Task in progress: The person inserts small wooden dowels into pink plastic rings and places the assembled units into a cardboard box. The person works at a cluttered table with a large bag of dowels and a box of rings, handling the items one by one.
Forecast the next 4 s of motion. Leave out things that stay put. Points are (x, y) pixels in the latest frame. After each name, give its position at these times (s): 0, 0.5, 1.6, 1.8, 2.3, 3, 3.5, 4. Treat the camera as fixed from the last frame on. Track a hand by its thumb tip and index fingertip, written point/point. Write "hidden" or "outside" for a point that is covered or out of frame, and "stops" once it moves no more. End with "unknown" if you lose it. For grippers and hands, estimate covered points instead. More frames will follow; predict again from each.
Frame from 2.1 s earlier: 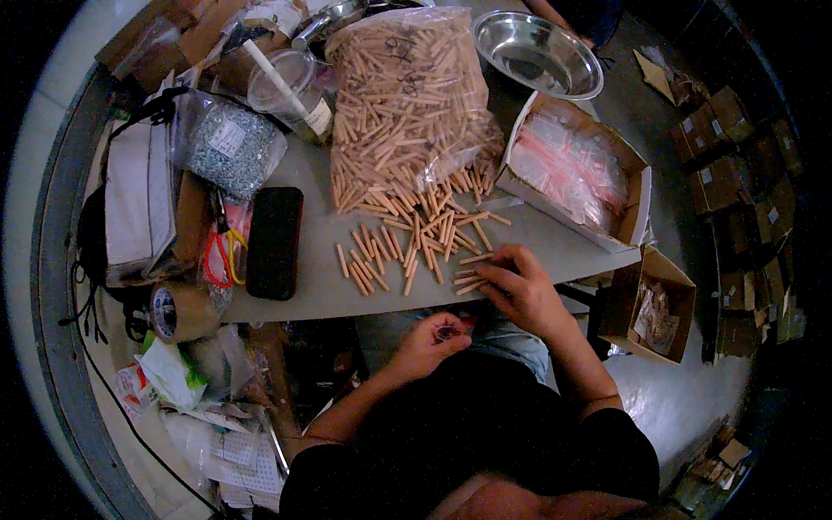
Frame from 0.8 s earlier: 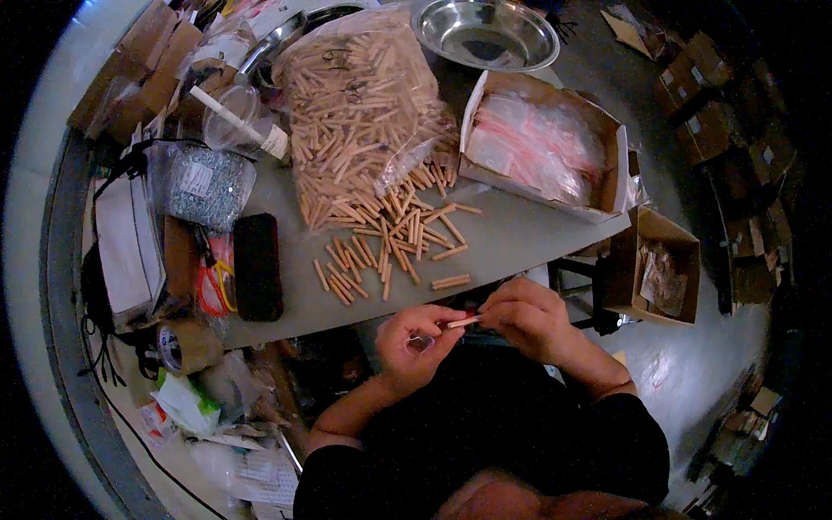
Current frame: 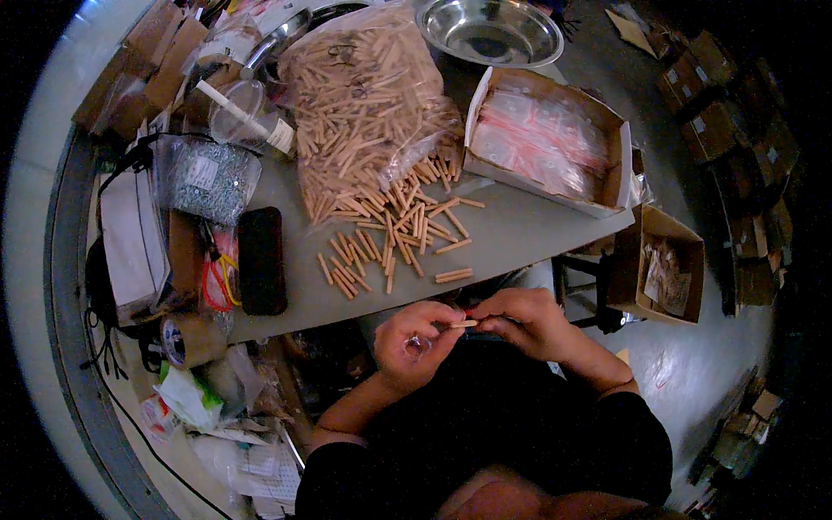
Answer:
small clear zip bag with red strip: (416, 346) (458, 329) (465, 311) (465, 318) (462, 316) (502, 316) (675, 252) hidden
pair of wooden dowels: (464, 324) (455, 254) (454, 255) (453, 267) hidden hidden hidden hidden
left hand: (457, 328)/(431, 327) (483, 334)/(470, 330) (490, 317)/(486, 308) (479, 312)/(484, 300) (489, 329)/(492, 315) (492, 309)/(491, 303) (522, 139)/(514, 130) (507, 118)/(494, 109)
right hand: (482, 329)/(480, 318) (472, 265)/(470, 247) (473, 279)/(464, 245) (477, 276)/(462, 259) (485, 325)/(463, 316) (498, 319)/(506, 307) (673, 261)/(677, 267) (621, 264)/(630, 254)

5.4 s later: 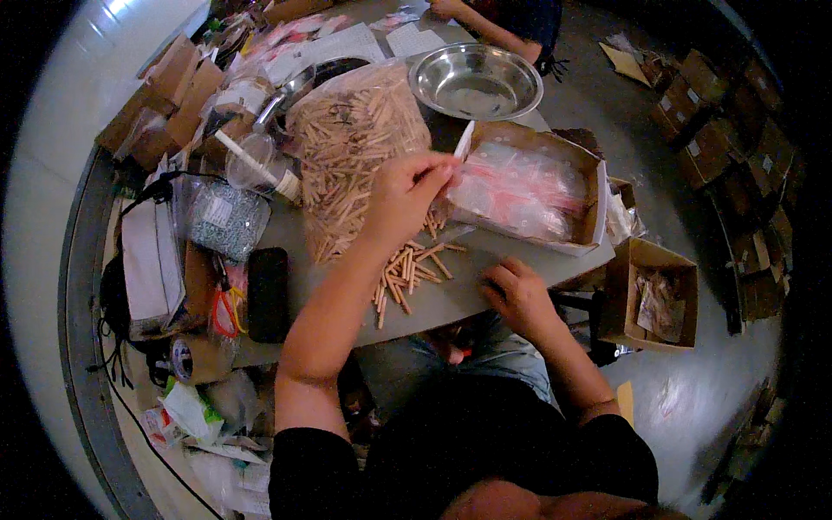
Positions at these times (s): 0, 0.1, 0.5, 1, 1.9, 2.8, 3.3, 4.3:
small clear zip bag with red strip: (449, 188) (431, 228) (399, 359) (434, 370) (472, 355) (483, 334) (567, 298) hidden
small bunch of wooden dowels: hidden hidden (462, 257) (461, 249) (475, 318) hidden hidden hidden
left hand: (447, 169)/(454, 166) (419, 214)/(421, 214) (400, 339)/(405, 335) (438, 374)/(437, 371) (487, 335)/(488, 343) (478, 327)/(476, 321) (530, 272)/(529, 262) (411, 247)/(419, 236)
right hand: (487, 292)/(492, 279) (469, 282)/(473, 268) (474, 264)/(478, 255) (473, 256)/(476, 246) (491, 311)/(471, 307) (493, 339)/(494, 325) (575, 309)/(584, 307) (439, 284)/(436, 272)

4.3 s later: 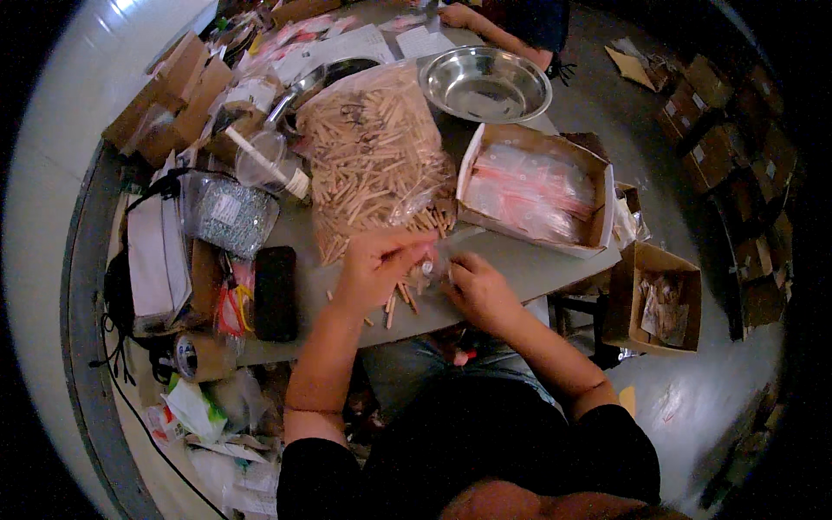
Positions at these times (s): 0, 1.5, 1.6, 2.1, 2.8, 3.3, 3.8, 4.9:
small clear zip bag with red strip: (430, 265) (466, 349) (468, 345) (468, 346) (496, 336) (669, 286) hidden hidden
small clear zip bag with red strip: hidden hidden hidden hidden hidden hidden (514, 181) (433, 362)
left hand: (423, 248)/(431, 237) (486, 361)/(477, 356) (489, 354)/(482, 352) (481, 352)/(497, 338) (490, 327)/(488, 323) (523, 208)/(522, 196) (517, 174)/(511, 170) (433, 356)/(433, 357)
right hand: (448, 285)/(446, 273) (466, 276)/(443, 267) (469, 277)/(447, 271) (487, 348)/(466, 338) (502, 335)/(507, 328) (660, 294)/(666, 297) (604, 295)/(612, 290) (461, 272)/(456, 262)

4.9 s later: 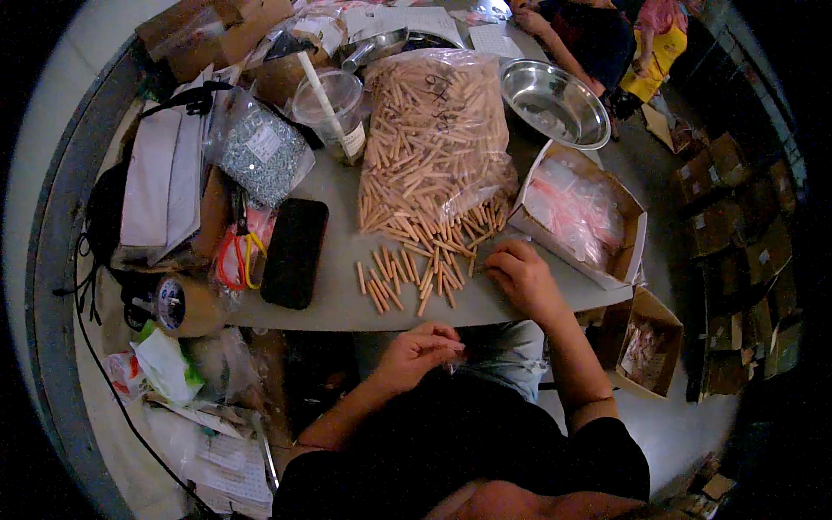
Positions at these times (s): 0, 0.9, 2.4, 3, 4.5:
small clear zip bag with red strip: (454, 357) (461, 355) (476, 345) (477, 352) (659, 331)
small bunch of wooden dowels: hidden (483, 268) (481, 338) hidden hidden
left hand: (456, 352)/(454, 352) (477, 371)/(472, 359) (490, 362)/(491, 346) (492, 374)/(498, 354) (587, 220)/(579, 211)
right hand: (494, 273)/(492, 262) (494, 269)/(492, 260) (493, 344)/(478, 335) (500, 363)/(481, 353) (647, 337)/(649, 344)

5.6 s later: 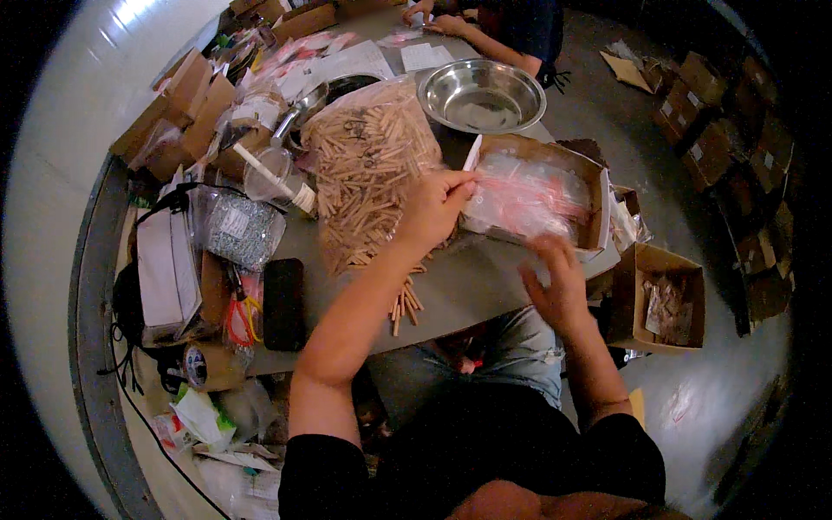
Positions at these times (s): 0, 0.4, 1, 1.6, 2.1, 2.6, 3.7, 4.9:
small clear zip bag with red strip: (473, 201) (453, 210) (416, 367) (436, 363) (446, 365) (448, 370) (525, 318) hidden
small bunch of wooden dowels: hidden hidden (411, 295) (437, 299) (416, 313) (436, 348) hidden hidden
left hand: (469, 185)/(473, 178) (444, 196)/(449, 191) (415, 362)/(415, 363) (456, 370)/(450, 363) (463, 369)/(462, 364) (458, 349)/(467, 347) (509, 302)/(508, 295) (392, 261)/(395, 256)
right hand: (523, 269)/(528, 249) (527, 208)/(525, 201) (436, 315)/(421, 304) (454, 298)/(451, 289) (431, 310)/(412, 296) (455, 351)/(437, 346) (543, 324)/(552, 318) (508, 325)/(509, 314)

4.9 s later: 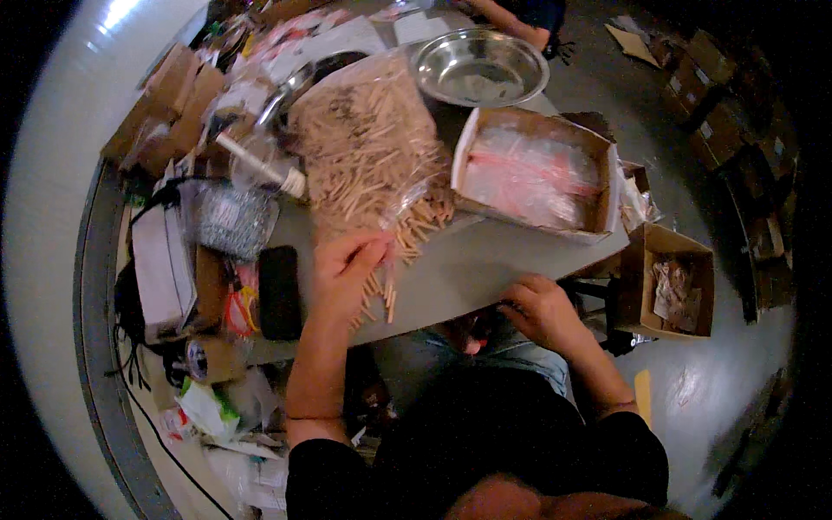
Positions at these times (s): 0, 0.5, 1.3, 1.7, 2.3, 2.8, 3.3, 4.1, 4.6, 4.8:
small clear zip bag with red strip: (386, 264) (398, 376) (457, 347) (458, 357) (453, 349) (464, 340) (492, 327) (679, 271) hidden hidden
small clear zip bag with red strip: hidden hidden hidden hidden hidden hidden hidden (513, 171) (432, 204) (355, 285)
small bunch of wooden dowels: hidden (396, 295) (415, 305) (419, 309) hidden hidden hidden hidden hidden hidden
left hand: (383, 248)/(386, 242) (399, 364)/(400, 363) (450, 345)/(459, 333) (448, 336)/(456, 332) (454, 355)/(457, 339) (464, 361)/(470, 324) (489, 316)/(488, 310) (505, 173)/(507, 161) (417, 184)/(423, 182) (354, 267)/(357, 274)
right hand: (509, 310)/(510, 300) (415, 299)/(392, 278) (431, 314)/(396, 288) (443, 305)/(414, 294) (446, 351)/(415, 341) (461, 357)/(450, 347) (502, 323)/(507, 312) (665, 287)/(672, 283) (543, 293)/(548, 283) (484, 294)/(485, 282)

